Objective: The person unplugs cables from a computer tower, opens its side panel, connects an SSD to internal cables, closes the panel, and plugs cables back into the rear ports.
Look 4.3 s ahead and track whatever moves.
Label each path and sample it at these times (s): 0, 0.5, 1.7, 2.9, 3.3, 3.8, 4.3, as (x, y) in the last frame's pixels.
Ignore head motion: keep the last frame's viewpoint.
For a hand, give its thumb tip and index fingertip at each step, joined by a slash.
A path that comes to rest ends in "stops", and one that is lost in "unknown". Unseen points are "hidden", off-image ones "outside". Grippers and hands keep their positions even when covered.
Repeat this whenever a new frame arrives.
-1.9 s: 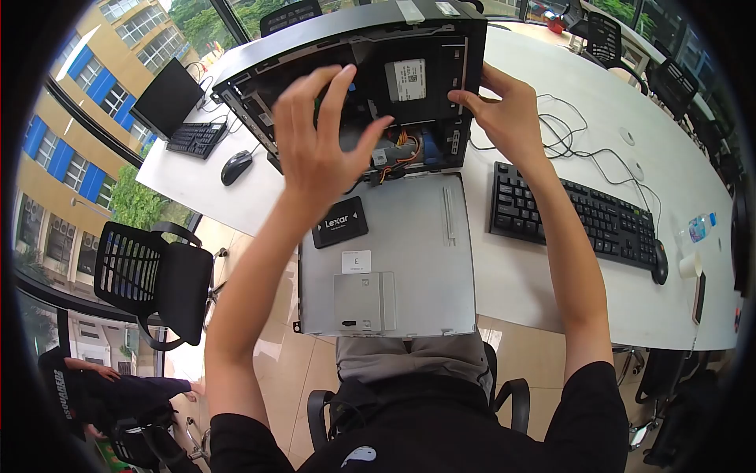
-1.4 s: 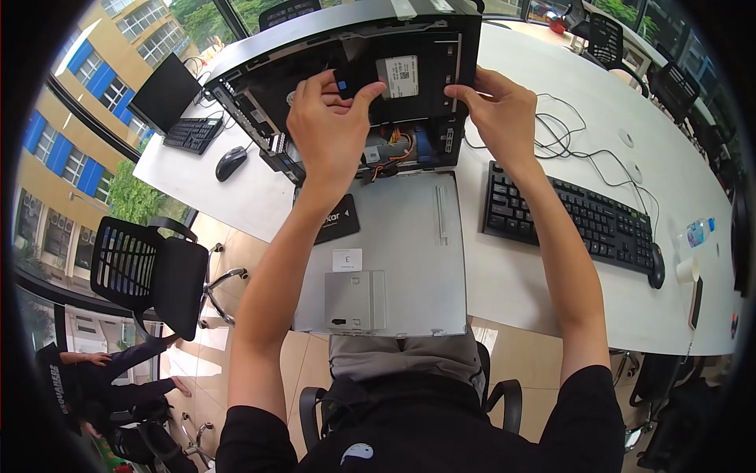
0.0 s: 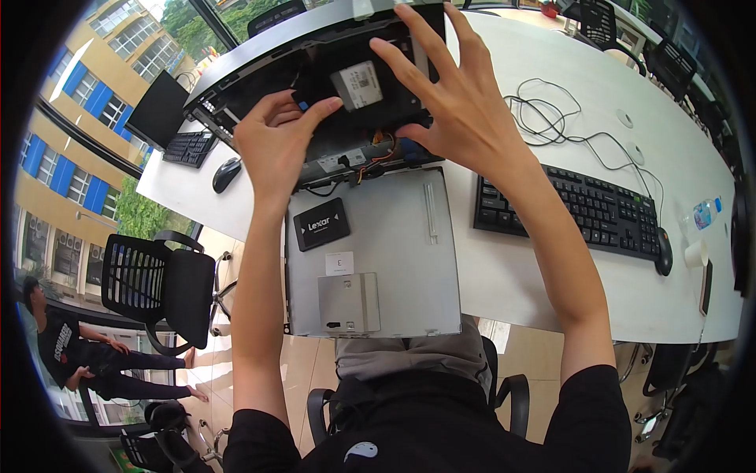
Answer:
black computer tower: (331, 101) (307, 106) (318, 104) (321, 102) (322, 97) (328, 112) (328, 112)
black drive cage with white label: (358, 86) (359, 113) (357, 91) (357, 87) (357, 81) (367, 77) (368, 77)
left hand: (336, 101)/(300, 95) (332, 130)/(304, 118) (323, 123)/(291, 35) (328, 121)/(289, 35) (330, 118)/(296, 33) (338, 115)/(297, 32) (344, 107)/(297, 31)
right hand: (410, 135)/(381, 39) (403, 153)/(360, 82) (405, 124)/(362, 64) (405, 122)/(362, 64) (407, 123)/(369, 59) (426, 114)/(380, 58) (421, 73)/(431, 31)

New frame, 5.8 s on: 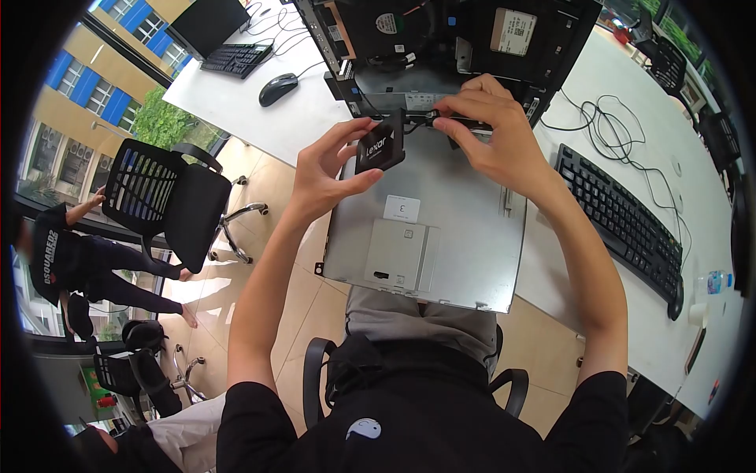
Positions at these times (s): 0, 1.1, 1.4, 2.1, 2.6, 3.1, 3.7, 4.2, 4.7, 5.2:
black Lexar SSD: (380, 143) (387, 145) (389, 146) (391, 149) (392, 153) (336, 152) (382, 139) (415, 133) stops
black SATA data cable: (421, 119) (425, 126) (425, 127) (427, 129) (427, 125) (399, 98) (435, 108) (443, 112) stops
multicolored SATA power cable: (489, 97) (489, 97) (489, 97) (489, 97) (489, 97) (489, 97) (472, 132) (466, 125) stops
right hand: (442, 127)/(440, 111) (432, 140)/(432, 125) (433, 139)/(432, 124) (436, 140)/(434, 125) (436, 135)/(430, 127) (477, 140)/(469, 106) (470, 152)/(466, 130) (462, 142)/(456, 119) stops

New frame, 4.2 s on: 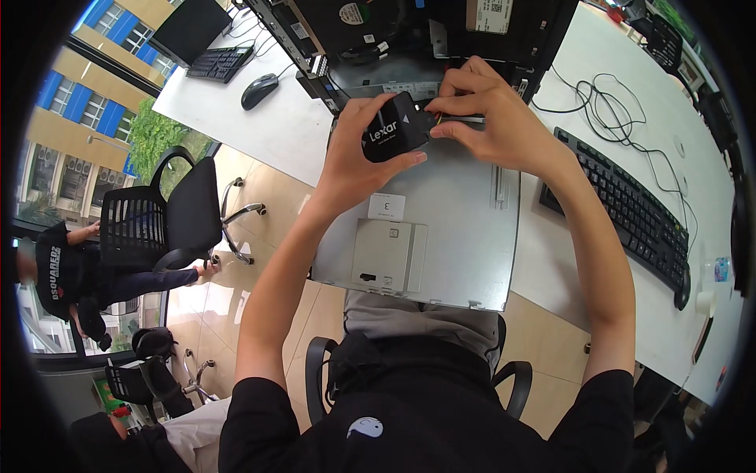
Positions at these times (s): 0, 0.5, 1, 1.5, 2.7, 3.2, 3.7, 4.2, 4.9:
black Lexar SSD: (391, 128) (388, 129) (388, 127) (388, 124) (389, 117) (380, 74) (374, 77) (380, 82) (380, 82)
black SATA data cable: (421, 103) (419, 104) (420, 104) (420, 101) hidden (378, 117) hidden hidden (379, 118)
multicolored SATA power cable: (436, 118) (435, 120) (438, 117) (436, 115) (428, 110) (430, 76) (436, 93) stops
left hand: (415, 157)/(393, 98) (414, 160)/(393, 100) (414, 157)/(393, 98) (414, 154)/(393, 93) (402, 141)/(393, 89) (354, 98)/(373, 73) (384, 110)/(373, 78) (375, 132)/(366, 98) (316, 281)/(313, 215)
right hand: (442, 134)/(435, 109) (443, 135)/(435, 112) (443, 133)/(435, 108) (443, 129)/(436, 107) (437, 123)/(429, 102) (448, 75)/(454, 58) (449, 174)/(446, 146) (482, 311)/(468, 283) (522, 288)/(529, 273)

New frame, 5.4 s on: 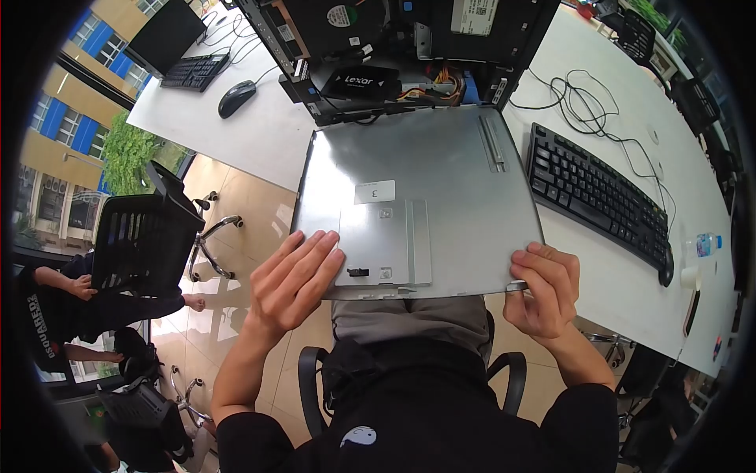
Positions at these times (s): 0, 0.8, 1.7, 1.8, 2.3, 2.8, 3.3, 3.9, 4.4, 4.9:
metal side panel: (412, 203) (411, 205) (408, 198) (408, 197) (405, 204) (407, 205) (406, 199) (401, 192) (403, 185) (407, 177)
left hand: (322, 263)/(337, 249) (308, 268)/(328, 250) (303, 252)/(327, 234) (302, 251)/(327, 233) (300, 256)/(329, 237) (301, 254)/(329, 234) (299, 250)/(326, 229) (289, 241)/(319, 221) (293, 240)/(317, 206) (302, 232)/(323, 196)
right hand: (517, 275)/(518, 263) (518, 254)/(524, 233) (507, 247)/(522, 221) (506, 245)/(522, 221) (505, 258)/(520, 227) (505, 255)/(517, 227) (498, 253)/(517, 221) (494, 246)/(513, 215) (511, 221)/(524, 206) (534, 206)/(533, 189)

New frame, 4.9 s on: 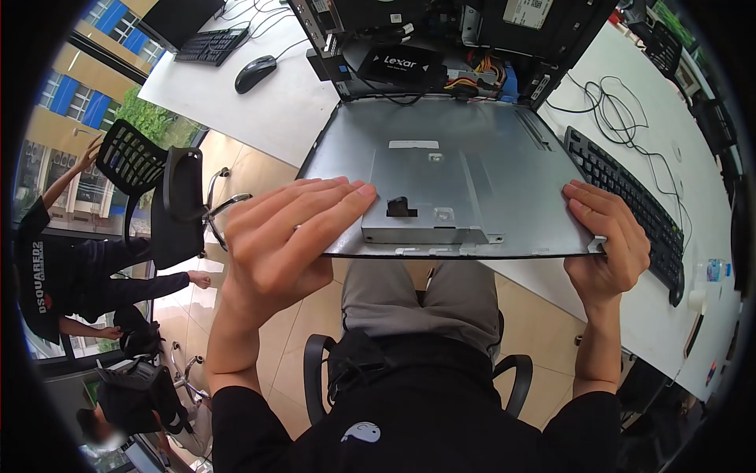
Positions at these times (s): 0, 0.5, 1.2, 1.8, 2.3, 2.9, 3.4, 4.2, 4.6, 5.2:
black computer tower: (439, 35) (439, 35) (439, 35) (439, 35) outside (452, 4) (375, 88) (299, 53) (319, 57) (345, 44)
metal side panel: (445, 171) (446, 126) (437, 45) (445, 9) (444, 7) (470, 21) (278, 113) hidden hidden hidden
left hand: (330, 226)/(359, 188) (314, 134)/(311, 87) (285, 22)/(307, 29) outside outside outside (248, 9)/outside outside outside outside
right hand: (575, 218)/(580, 202) (597, 152)/(598, 138) (584, 33)/(598, 46) outside outside outside (528, 248)/(608, 125) (457, 250)/(470, 174) (533, 134)/(527, 123) (509, 46)/(489, 40)

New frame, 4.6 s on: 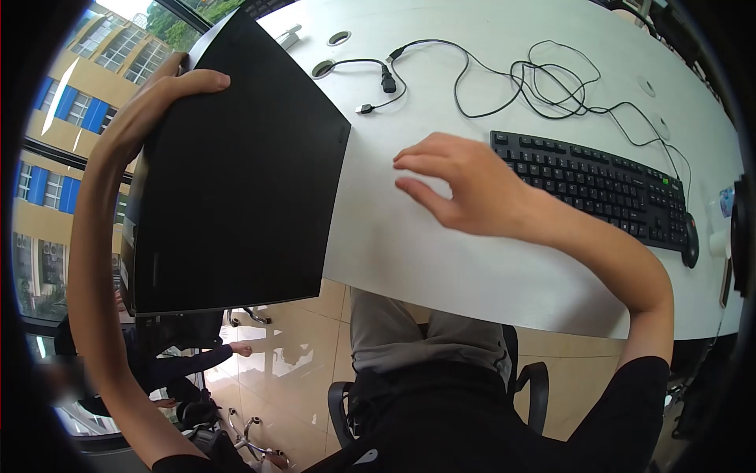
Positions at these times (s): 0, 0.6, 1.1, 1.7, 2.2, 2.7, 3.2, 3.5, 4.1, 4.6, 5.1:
black computer tower: (236, 177) (239, 170) (235, 172) (219, 189) (224, 186) (227, 176) (232, 187) (220, 213) (204, 259) stops
black power cord: (386, 80) (389, 80) (350, 103) (355, 136) (355, 138) (355, 139) (356, 128) hidden hidden hidden hidden
left hand: (213, 84)/(187, 66) (192, 146)/(195, 48) (197, 133)/(175, 69) (169, 154)/(157, 89) (193, 132)/(178, 69) (195, 131)/(188, 63) (200, 156)/(197, 80) unknown
right hand: (406, 185)/(404, 172) (408, 73)/(389, 75) (364, 103)/(363, 104) (372, 135)/(387, 132) (373, 141)/(381, 140) (373, 133)/(384, 132) (397, 128)/(386, 113) unknown

